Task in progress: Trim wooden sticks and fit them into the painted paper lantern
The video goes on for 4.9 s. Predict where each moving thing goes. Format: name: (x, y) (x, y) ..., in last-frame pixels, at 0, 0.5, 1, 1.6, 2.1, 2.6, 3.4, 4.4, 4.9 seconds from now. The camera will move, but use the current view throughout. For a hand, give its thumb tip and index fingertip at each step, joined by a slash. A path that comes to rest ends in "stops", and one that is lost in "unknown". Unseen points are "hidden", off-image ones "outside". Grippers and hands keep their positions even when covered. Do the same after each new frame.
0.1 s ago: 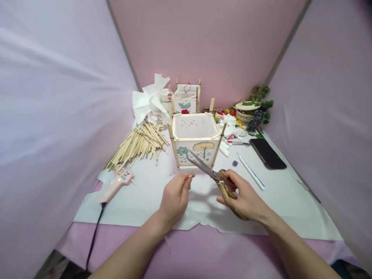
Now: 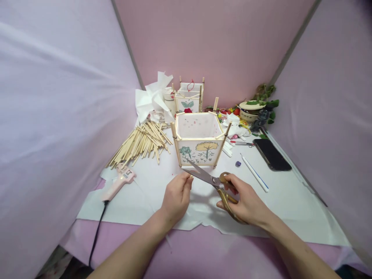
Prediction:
gold-handled scissors: (219, 185) (218, 191) (218, 195) (221, 191) (218, 193) (218, 194) (222, 195) (282, 189) (305, 213)
thin wooden stick: (184, 181) (187, 183) (188, 184) (187, 181) (188, 183) (189, 185) (192, 183) (189, 186) (189, 192)
left hand: (190, 180)/(196, 176) (192, 184)/(195, 192) (192, 186)/(196, 196) (192, 178)/(195, 185) (192, 184)/(196, 193) (192, 187)/(196, 195) (197, 182)/(198, 189) (200, 189)/(206, 190) (205, 193)/(209, 186)
right hand: (219, 202)/(222, 187) (217, 207)/(224, 194) (214, 212)/(222, 198) (215, 209)/(221, 196) (215, 211)/(221, 196) (215, 213)/(221, 197) (219, 206)/(222, 200) (283, 194)/(293, 196) (208, 192)/(205, 196)

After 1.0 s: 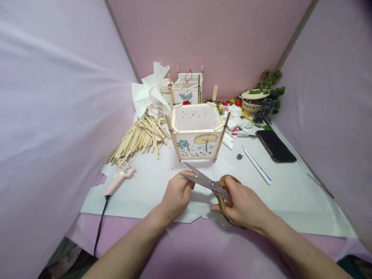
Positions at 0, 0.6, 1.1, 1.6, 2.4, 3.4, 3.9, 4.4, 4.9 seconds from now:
gold-handled scissors: (217, 188) (221, 185) (217, 187) (218, 188) (222, 189) (286, 182) (313, 206) stops
thin wooden stick: (186, 178) (185, 175) (187, 177) (188, 179) (190, 178) (188, 180) (187, 186) (213, 175) (156, 156)
left hand: (190, 181)/(195, 190) (190, 172)/(194, 179) (190, 178)/(195, 187) (190, 181)/(194, 189) (195, 176)/(197, 183) (199, 183)/(206, 184) (204, 186)/(208, 179) (198, 180)/(198, 183) (168, 163)/(163, 169)
right hand: (214, 205)/(222, 192) (214, 203)/(221, 190) (214, 204)/(221, 189) (214, 206)/(221, 190) (219, 199)/(222, 193) (287, 187)/(297, 188) (207, 186)/(204, 189) (234, 169)/(234, 176) (222, 168)/(223, 159)

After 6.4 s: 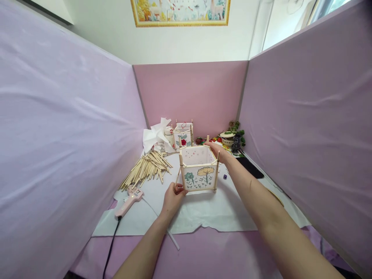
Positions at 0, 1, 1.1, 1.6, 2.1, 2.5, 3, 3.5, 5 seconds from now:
thin wooden stick: (178, 177) (179, 138) (193, 136) (197, 148) (197, 154) stops
left hand: (186, 191)/(177, 191) (170, 146)/(173, 149) (181, 142)/(184, 144) (184, 150)/(185, 150) (182, 155)/(184, 155) stops
right hand: (204, 144)/(202, 147) (216, 128)/(211, 126) (208, 134)/(203, 129) (210, 150)/(206, 150) (213, 152)/(212, 153) (215, 151)/(212, 152) (217, 151)/(215, 153) stops

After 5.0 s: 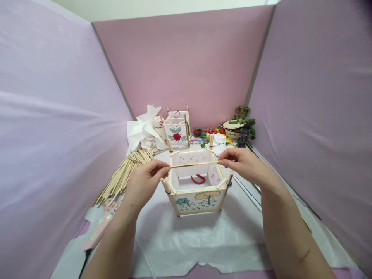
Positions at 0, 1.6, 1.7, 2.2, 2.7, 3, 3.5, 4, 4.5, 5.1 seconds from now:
thin wooden stick: (194, 164) (196, 166) (196, 166) (196, 166) (196, 165) (204, 151) (210, 148) (214, 154) (210, 156) (209, 156)
pink hot glue gun: (102, 225) (102, 225) (102, 225) (103, 225) outside (37, 243) (131, 152) (153, 155) stops
left hand: (170, 167)/(170, 169) (98, 204)/(101, 198) (87, 234)/(88, 216) (107, 231)/(105, 225) outside/(62, 265) (34, 261)/(82, 215) (134, 153)/(146, 153) (159, 161)/(164, 163) stops
right hand: (220, 162)/(220, 165) (237, 151)/(237, 153) (239, 151)/(240, 151) (224, 150)/(225, 150) (197, 172)/(194, 169) (200, 156)/(199, 156) (208, 147)/(202, 152) (210, 150)/(206, 156) (205, 151)/(201, 159) (204, 152)/(201, 159)

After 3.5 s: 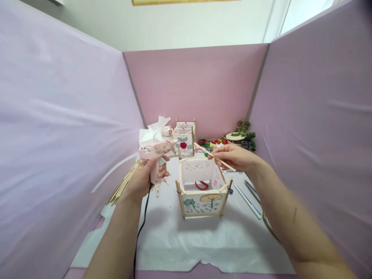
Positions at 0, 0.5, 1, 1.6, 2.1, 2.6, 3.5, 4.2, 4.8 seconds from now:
pink hot glue gun: (156, 156) (169, 160) stops
left hand: (157, 157)/(164, 157) (173, 165)/(176, 167) (174, 164)/(176, 167) (175, 164)/(176, 168) (175, 165)/(175, 173) (175, 165)/(175, 173) (175, 166)/(173, 174) (175, 165)/(175, 171) (176, 163)/(176, 168)

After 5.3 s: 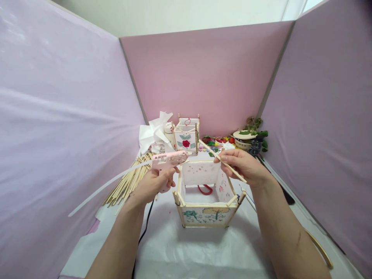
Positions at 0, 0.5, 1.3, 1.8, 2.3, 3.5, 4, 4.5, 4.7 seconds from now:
thin wooden stick: (222, 160) (220, 146) (220, 146) (221, 145) (222, 145) (222, 145) (237, 139) (240, 136) (234, 138)
pink hot glue gun: (168, 163) (172, 167) (173, 167) (174, 167) (173, 167) (174, 167) (136, 175) (117, 235) (122, 239)
left hand: (175, 169)/(176, 173) (177, 175)/(179, 177) (178, 176)/(175, 183) (179, 175)/(176, 184) (179, 174)/(177, 183) (179, 175)/(176, 183) (151, 178)/(152, 178) (123, 239)/(118, 243) (127, 243)/(122, 244)
right hand: (219, 157)/(214, 162) (219, 147)/(216, 149) (219, 146)/(215, 149) (219, 145)/(216, 149) (220, 145)/(217, 148) (221, 144)/(219, 147) (235, 139)/(232, 140) (238, 142)/(235, 139) (235, 146)/(229, 141)

